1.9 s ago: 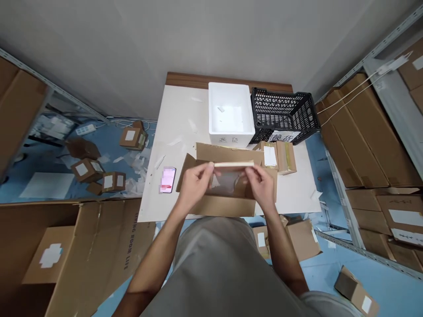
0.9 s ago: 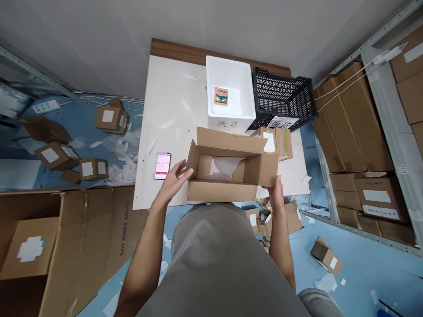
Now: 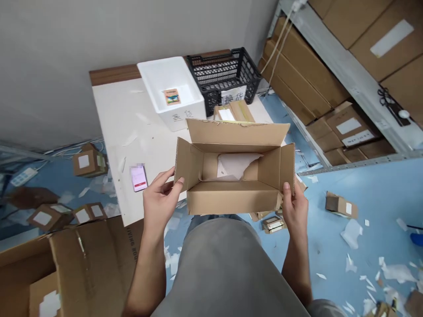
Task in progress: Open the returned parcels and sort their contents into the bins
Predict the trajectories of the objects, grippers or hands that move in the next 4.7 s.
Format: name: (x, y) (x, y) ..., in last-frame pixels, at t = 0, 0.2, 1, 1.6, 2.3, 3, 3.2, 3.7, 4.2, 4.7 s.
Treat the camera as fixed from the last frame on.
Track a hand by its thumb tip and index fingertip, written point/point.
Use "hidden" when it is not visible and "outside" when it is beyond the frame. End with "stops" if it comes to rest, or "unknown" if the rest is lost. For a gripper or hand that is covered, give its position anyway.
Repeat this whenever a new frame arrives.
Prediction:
large open cardboard box: (235, 169) (309, 187) hidden hidden hidden hidden hidden hidden hidden hidden
small flat taped parcel with white labels: (225, 114) (225, 114) (225, 114) (225, 114) (221, 121) (198, 157) (201, 158) (196, 158) (197, 162) (198, 162)
left hand: (183, 178)/(180, 166) (252, 176)/(249, 165) (259, 181)/(255, 177) (199, 151)/(200, 151) (204, 144)/(204, 146) (196, 171)/(183, 164) (196, 173)/(188, 166) (182, 162)/(185, 166) (188, 177)/(188, 174) (183, 170)/(184, 170)
right hand: (287, 184)/(287, 170) (341, 214)/(342, 199) (293, 182)/(283, 177) (228, 130)/(226, 137) (222, 134)/(224, 127) (215, 161)/(205, 149) (215, 163)/(217, 150) (211, 157)/(213, 158) (216, 167)/(213, 164) (215, 157)/(214, 157)

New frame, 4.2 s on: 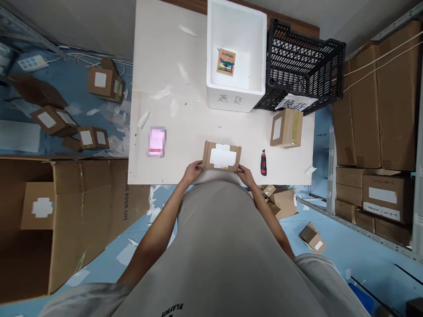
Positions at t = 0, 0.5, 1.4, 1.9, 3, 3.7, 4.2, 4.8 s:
small flat taped parcel with white labels: (221, 157) (223, 159) (230, 158) (240, 158) (209, 157) (230, 155) (229, 156) (224, 157)
taller cardboard parcel with yellow tape: (287, 128) (287, 128) (287, 128) (287, 128) (287, 128) (287, 127) (271, 127) (260, 121)
left hand: (206, 168)/(206, 162) (204, 160)/(205, 158) (216, 164)/(214, 159) (232, 168)/(232, 163) (194, 161)/(190, 156) (228, 149)/(224, 132) (225, 152)/(221, 139) (208, 158)/(204, 149)
right hand: (237, 171)/(234, 164) (241, 162)/(240, 160) (245, 163)/(243, 164) unknown

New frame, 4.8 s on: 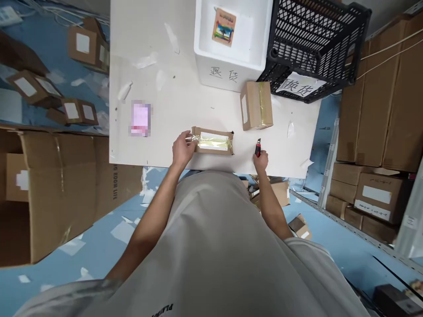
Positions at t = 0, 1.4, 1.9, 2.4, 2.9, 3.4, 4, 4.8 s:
small flat taped parcel with white labels: (213, 142) (202, 143) (202, 143) (205, 143) (208, 144) (207, 144) (209, 144) (205, 146)
red and black utility knife: (258, 149) (192, 143) (192, 141) (220, 146) (239, 151) (236, 149) (240, 150) (229, 155)
left hand: (195, 141)/(191, 132) (187, 145)/(191, 140) (187, 145)/(192, 140) (187, 144)/(191, 138) (188, 145)/(191, 138) (188, 144)/(190, 137) (189, 145)/(193, 138) (220, 152)/(228, 146)
right hand: (254, 155)/(261, 151) (191, 145)/(199, 143) (196, 143)/(198, 141) (218, 144)/(220, 146) (237, 150)/(234, 152) (236, 148)/(231, 149) (236, 150)/(233, 152) (229, 158)/(232, 149)

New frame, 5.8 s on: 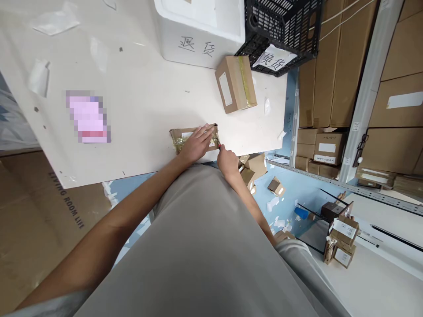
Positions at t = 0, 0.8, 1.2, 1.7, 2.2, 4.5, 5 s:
small flat taped parcel with white labels: (194, 139) (198, 140) (199, 140) (198, 140) (198, 141) (202, 135) (195, 128)
red and black utility knife: (220, 148) (191, 150) (183, 153) (180, 150) hidden (226, 135) (221, 139)
left hand: (211, 141)/(218, 135) (180, 131)/(179, 132) (181, 132)/(178, 132) (179, 133)/(179, 132) (176, 131)/(180, 132) (181, 123)/(176, 122) (195, 132)/(178, 114)
right hand: (224, 152)/(222, 149) (190, 151)/(187, 147) (182, 154)/(181, 147) (179, 152)/(180, 148) unknown

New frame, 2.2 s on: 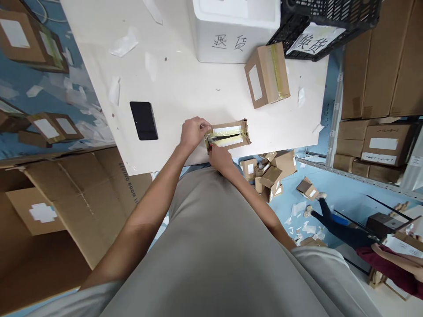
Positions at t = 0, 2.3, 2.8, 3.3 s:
small flat taped parcel with white labels: (227, 136) (232, 130) (226, 123) (230, 126)
left hand: (209, 127)/(211, 127) (214, 118)/(208, 118) (226, 127)/(211, 110) (210, 129)/(209, 127)

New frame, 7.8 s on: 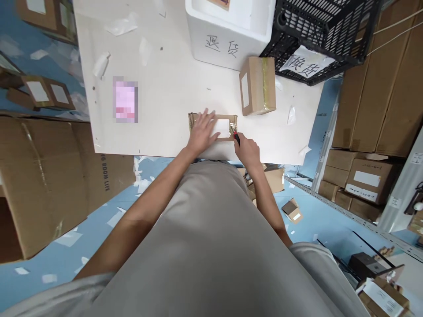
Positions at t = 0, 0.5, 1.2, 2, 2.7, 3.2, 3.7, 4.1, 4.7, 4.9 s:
small flat taped parcel with white labels: (213, 127) (214, 128) (214, 127) (214, 126) (229, 126) (218, 128) (210, 129) stops
red and black utility knife: (237, 138) (210, 131) (225, 130) (216, 127) (236, 128) (252, 132) (251, 136) (254, 145) hidden hidden
left hand: (222, 135)/(221, 118) (197, 135)/(197, 121) (194, 133)/(194, 120) (193, 120)/(193, 124) (210, 123)/(209, 124) (197, 122)/(198, 124) (189, 123)/(188, 121) (186, 125)/(188, 118) (186, 125)/(185, 118) (196, 129)/(204, 123)
right hand: (237, 140)/(237, 136) (206, 130)/(208, 129) (223, 130)/(219, 131) (205, 128)/(205, 129) (230, 128)/(227, 129) (243, 133)/(240, 136) (251, 138)/(252, 132) (225, 127)/(221, 122) (222, 124)/(217, 120) (224, 116)/(220, 118)

